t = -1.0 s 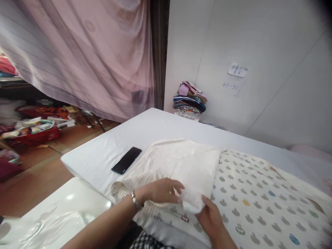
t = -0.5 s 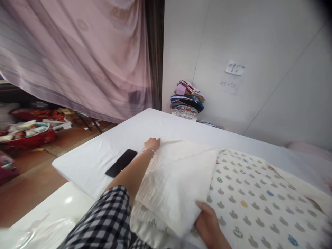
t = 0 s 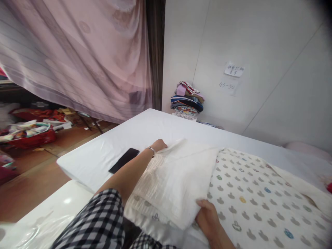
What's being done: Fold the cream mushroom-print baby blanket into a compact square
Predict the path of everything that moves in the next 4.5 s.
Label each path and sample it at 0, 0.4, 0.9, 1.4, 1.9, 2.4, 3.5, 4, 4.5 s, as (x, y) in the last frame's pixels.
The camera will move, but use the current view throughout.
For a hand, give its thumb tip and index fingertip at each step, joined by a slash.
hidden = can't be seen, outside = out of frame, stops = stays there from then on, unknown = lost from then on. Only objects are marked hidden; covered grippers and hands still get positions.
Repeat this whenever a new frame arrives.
cream mushroom-print baby blanket: (222, 188) (221, 194) (221, 196) (221, 200) (221, 204) (222, 207) (223, 193) (214, 175) (203, 175)
left hand: (168, 144)/(166, 144) (170, 156)/(167, 153) (177, 162)/(176, 159) (183, 153)/(182, 161) (181, 171)/(182, 176) (183, 184)/(184, 174) (163, 125)/(161, 126) unknown
right hand: (198, 202)/(192, 190) (198, 215)/(193, 195) (208, 217)/(208, 203) (189, 190)/(190, 181) (183, 180)/(188, 173) (186, 180)/(190, 169) (218, 202)/(215, 193) (197, 196)/(192, 187) (139, 194)/(140, 189)

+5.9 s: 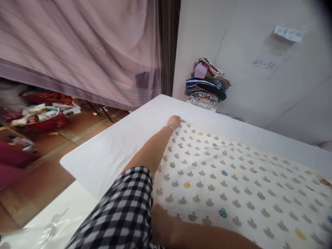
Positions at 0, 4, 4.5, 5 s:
cream mushroom-print baby blanket: (236, 183) (236, 183) (246, 193) (266, 226)
right hand: (131, 238)/(143, 238) outside outside outside

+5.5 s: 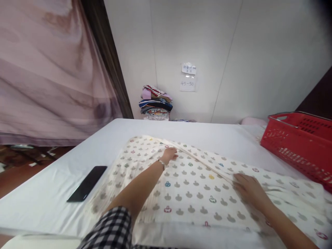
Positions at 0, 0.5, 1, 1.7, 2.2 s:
cream mushroom-print baby blanket: (195, 185) (194, 184) (189, 181) (193, 184) (192, 185)
right hand: (235, 183)/(232, 177) (201, 160)/(199, 158) (199, 155)/(196, 155) (200, 163)/(195, 161) (198, 168)/(194, 166)

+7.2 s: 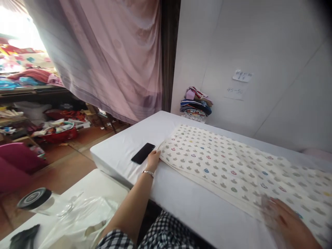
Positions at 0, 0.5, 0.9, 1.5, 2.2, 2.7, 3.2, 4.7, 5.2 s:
cream mushroom-print baby blanket: (236, 166) (224, 165) (222, 164) (224, 164) (223, 164) (226, 166) (244, 170) (246, 173) (245, 174)
left hand: (161, 152)/(161, 153) (156, 155)/(157, 149) (161, 154)/(160, 153) (159, 154)/(159, 153) (158, 152)/(158, 151) (165, 154)/(166, 154) (185, 169)/(186, 167) (203, 183)/(201, 185) (200, 185)/(200, 186)
right hand: (264, 208)/(255, 200) (185, 171)/(180, 168) (184, 169)/(182, 171) (182, 169)/(181, 173) (180, 172)/(178, 174) (202, 180)/(199, 181) (233, 193)/(228, 190) (224, 196)/(217, 195) (222, 199)/(217, 196)

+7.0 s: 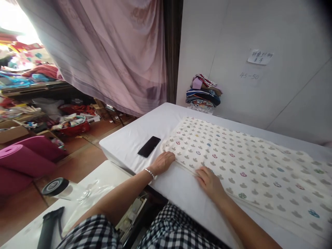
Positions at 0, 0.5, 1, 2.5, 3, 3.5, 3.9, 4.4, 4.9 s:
cream mushroom-print baby blanket: (241, 160) (241, 162) (239, 162) (245, 164) (225, 148) (228, 147) (223, 150) (225, 154) (225, 155)
left hand: (174, 160)/(175, 161) (172, 160)/(172, 162) (170, 158)/(170, 160) (180, 140)/(178, 134) (188, 154)/(193, 153) (191, 157)/(196, 154) (193, 157)/(196, 150) (194, 157)/(196, 150) (196, 158)/(197, 150)
right hand: (199, 176)/(196, 174) (193, 174)/(190, 176) (188, 172)/(185, 173) (185, 170)/(184, 170) (186, 171)/(186, 170) (278, 211)/(268, 205) (318, 228)/(305, 218) (331, 239)/(319, 236) (328, 248)/(312, 233)

